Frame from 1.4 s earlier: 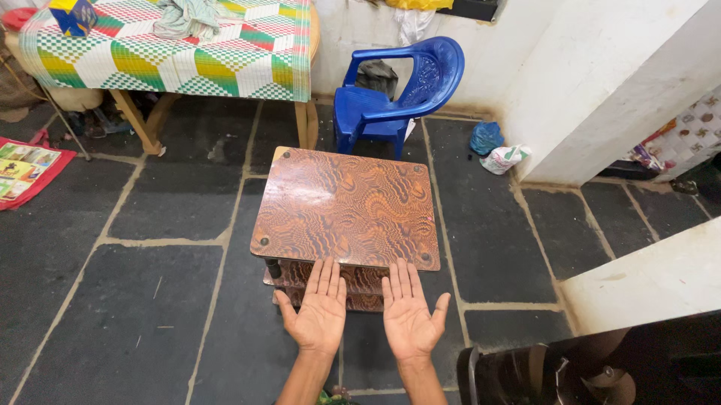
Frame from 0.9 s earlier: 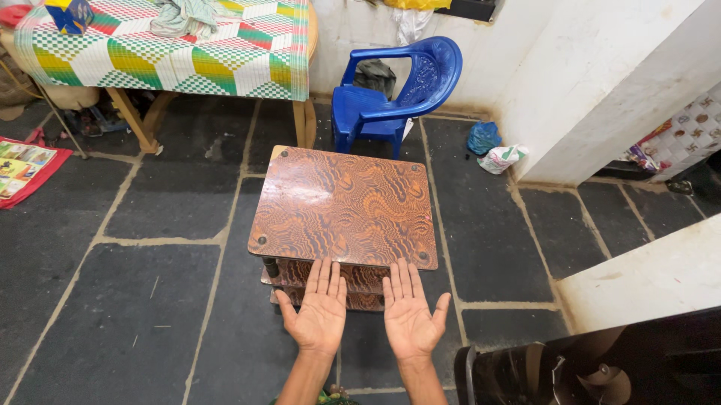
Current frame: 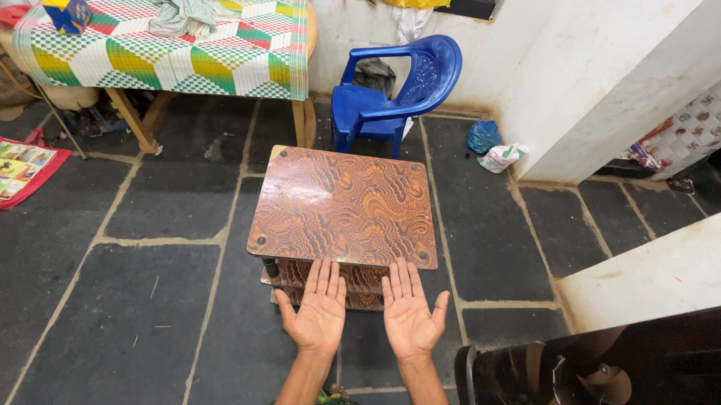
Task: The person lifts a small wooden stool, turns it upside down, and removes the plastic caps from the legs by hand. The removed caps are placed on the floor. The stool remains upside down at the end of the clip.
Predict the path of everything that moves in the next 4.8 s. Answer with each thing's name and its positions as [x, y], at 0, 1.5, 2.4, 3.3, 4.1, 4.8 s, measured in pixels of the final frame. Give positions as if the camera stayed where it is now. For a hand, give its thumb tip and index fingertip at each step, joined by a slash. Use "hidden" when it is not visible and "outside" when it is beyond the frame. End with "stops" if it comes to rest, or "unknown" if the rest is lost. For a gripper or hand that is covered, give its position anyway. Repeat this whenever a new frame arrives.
three-tier wooden stool: [342, 225] [342, 225] [342, 225] [335, 213] [333, 222] [284, 219]
left hand: [274, 289]/[321, 258] [288, 274]/[303, 300] [300, 226]/[320, 221] [347, 220]/[335, 212] [331, 253]/[301, 225] [281, 253]/[260, 230]
right hand: [449, 289]/[408, 261] [413, 269]/[412, 297] [414, 233]/[400, 223] [416, 214]/[427, 216] [404, 217]/[412, 228] [357, 213]/[373, 220]

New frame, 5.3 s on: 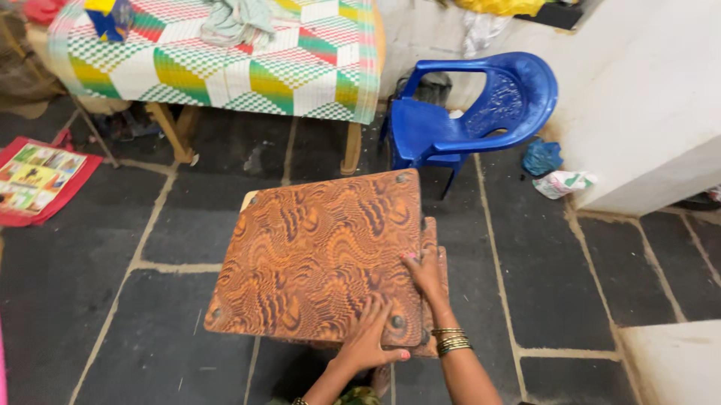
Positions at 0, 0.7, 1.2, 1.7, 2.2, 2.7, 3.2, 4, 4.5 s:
three-tier wooden stool: [329, 261] [326, 254] [327, 259] [323, 262] [301, 260] [274, 264] [253, 259] [244, 251] [232, 244]
left hand: [409, 358]/[387, 296] [399, 284]/[370, 240] [392, 270]/[372, 228] [369, 268]/[347, 230] [308, 258]/[292, 222] [271, 253]/[259, 219] [207, 257]/[205, 224] [153, 256]/[152, 228] [131, 240]/[132, 214]
right hand: [402, 254]/[415, 250] [381, 253]/[385, 238] [403, 270]/[409, 267] [395, 288]/[418, 277] [359, 294]/[376, 298] [334, 283]/[353, 289] [296, 280]/[310, 291] [243, 275]/[256, 277] [219, 272]/[232, 267]

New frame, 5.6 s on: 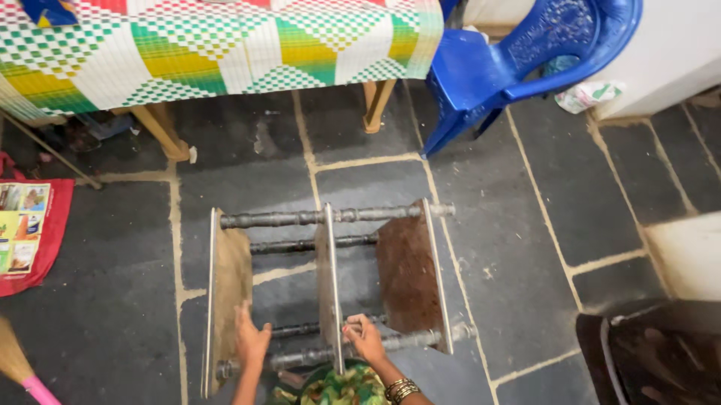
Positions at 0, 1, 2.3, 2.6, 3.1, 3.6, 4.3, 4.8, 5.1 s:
three-tier wooden stool: [327, 290] [342, 283] [333, 287] stops
left hand: [274, 316]/[245, 290] [439, 357]/[429, 325] [424, 344]/[420, 340] [424, 345]/[419, 338] [422, 345]/[418, 340] [422, 342]/[418, 337] [422, 344]/[418, 339] stops
right hand: [339, 320]/[342, 312] [473, 344]/[463, 319] [457, 338]/[456, 332] [456, 339]/[455, 333] [455, 340]/[455, 332] [449, 337]/[450, 328] [454, 341]/[452, 335] [449, 338]/[452, 331] [466, 357]/[466, 349]

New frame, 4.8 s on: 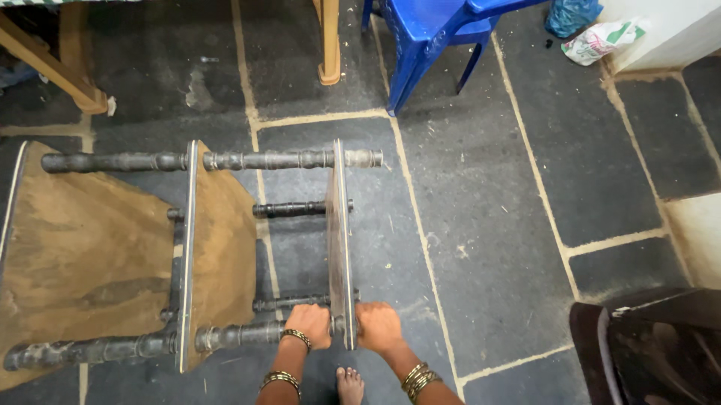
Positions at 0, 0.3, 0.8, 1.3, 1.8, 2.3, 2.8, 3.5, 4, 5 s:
three-tier wooden stool: [194, 252] [196, 251] [195, 248] [199, 248] [200, 248] [195, 251] [195, 249] [187, 258] [186, 260] [187, 277]
right hand: [357, 326]/[361, 317] [367, 352]/[372, 341] [368, 327]/[369, 318] [374, 338]/[373, 317] [375, 334]/[365, 315] [367, 345]/[365, 326] [368, 335]/[366, 318] [369, 328]/[368, 319] [371, 328]/[368, 325] [378, 326]/[374, 319]

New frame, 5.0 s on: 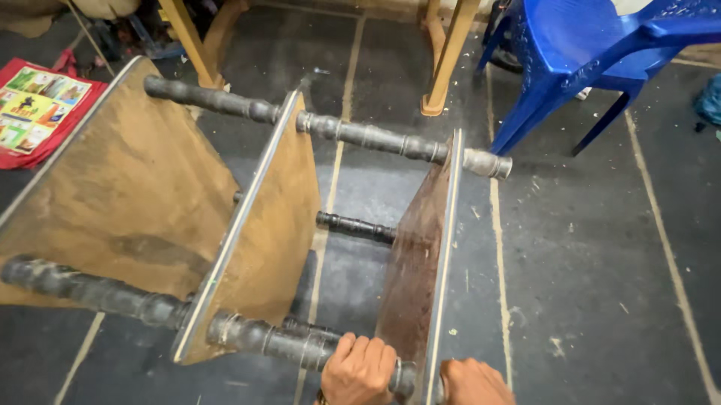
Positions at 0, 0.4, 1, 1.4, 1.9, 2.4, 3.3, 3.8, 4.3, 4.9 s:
three-tier wooden stool: [250, 231] [257, 273] [264, 331] [260, 319] [262, 334] stops
dusty grey plastic leg cap: [460, 388] [461, 380] outside [449, 404] [445, 385] [446, 394] [449, 379] [450, 384] [455, 381] [460, 381]
left hand: [384, 363]/[378, 363] [389, 367]/[383, 362] [389, 369]/[381, 361] [387, 362]/[380, 355] [388, 363]/[376, 354] [384, 362]/[374, 354] [388, 363]/[374, 354] [386, 360]/[374, 350] [387, 357]/[378, 349] [385, 358]/[379, 354]
right hand: [454, 388]/[447, 377] [459, 362]/[458, 366] [448, 391]/[444, 402] outside/[436, 387] [452, 383]/[455, 375] [464, 395]/[463, 376] [451, 400]/[458, 368] outside/[465, 371] outside/[474, 373] outside/[479, 373]

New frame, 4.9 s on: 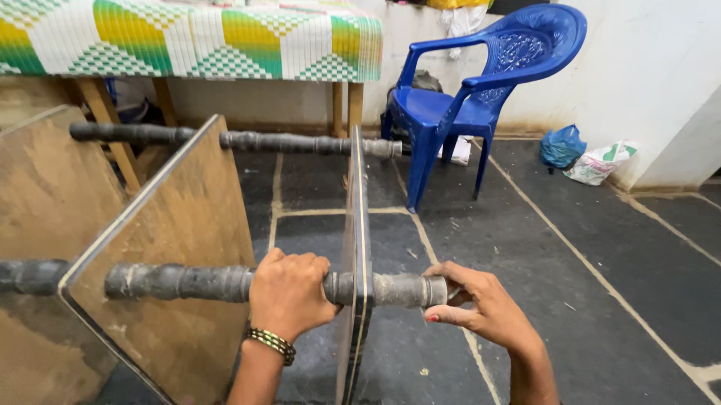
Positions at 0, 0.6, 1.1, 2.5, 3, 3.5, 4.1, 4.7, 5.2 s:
right hand: [424, 313]/[427, 280] [433, 296]/[431, 306] [434, 297]/[431, 300] [414, 319]/[425, 274] [426, 278]/[425, 290] [426, 290]/[427, 282] [420, 295]/[418, 295] [415, 316]/[426, 277] [438, 280]/[430, 300]

